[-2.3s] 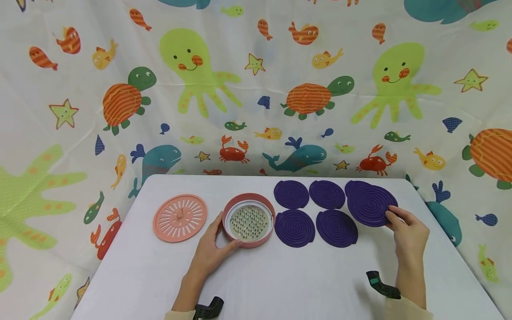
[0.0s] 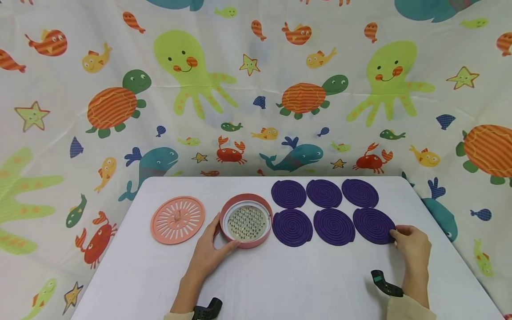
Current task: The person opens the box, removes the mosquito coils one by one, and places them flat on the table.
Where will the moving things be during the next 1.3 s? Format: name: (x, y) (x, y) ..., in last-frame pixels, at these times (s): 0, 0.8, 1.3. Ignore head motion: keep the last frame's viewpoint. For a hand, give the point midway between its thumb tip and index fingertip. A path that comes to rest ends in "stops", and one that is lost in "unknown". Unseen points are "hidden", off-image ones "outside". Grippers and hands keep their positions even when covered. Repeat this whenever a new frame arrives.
right hand: (393, 230) (395, 224) (391, 211)

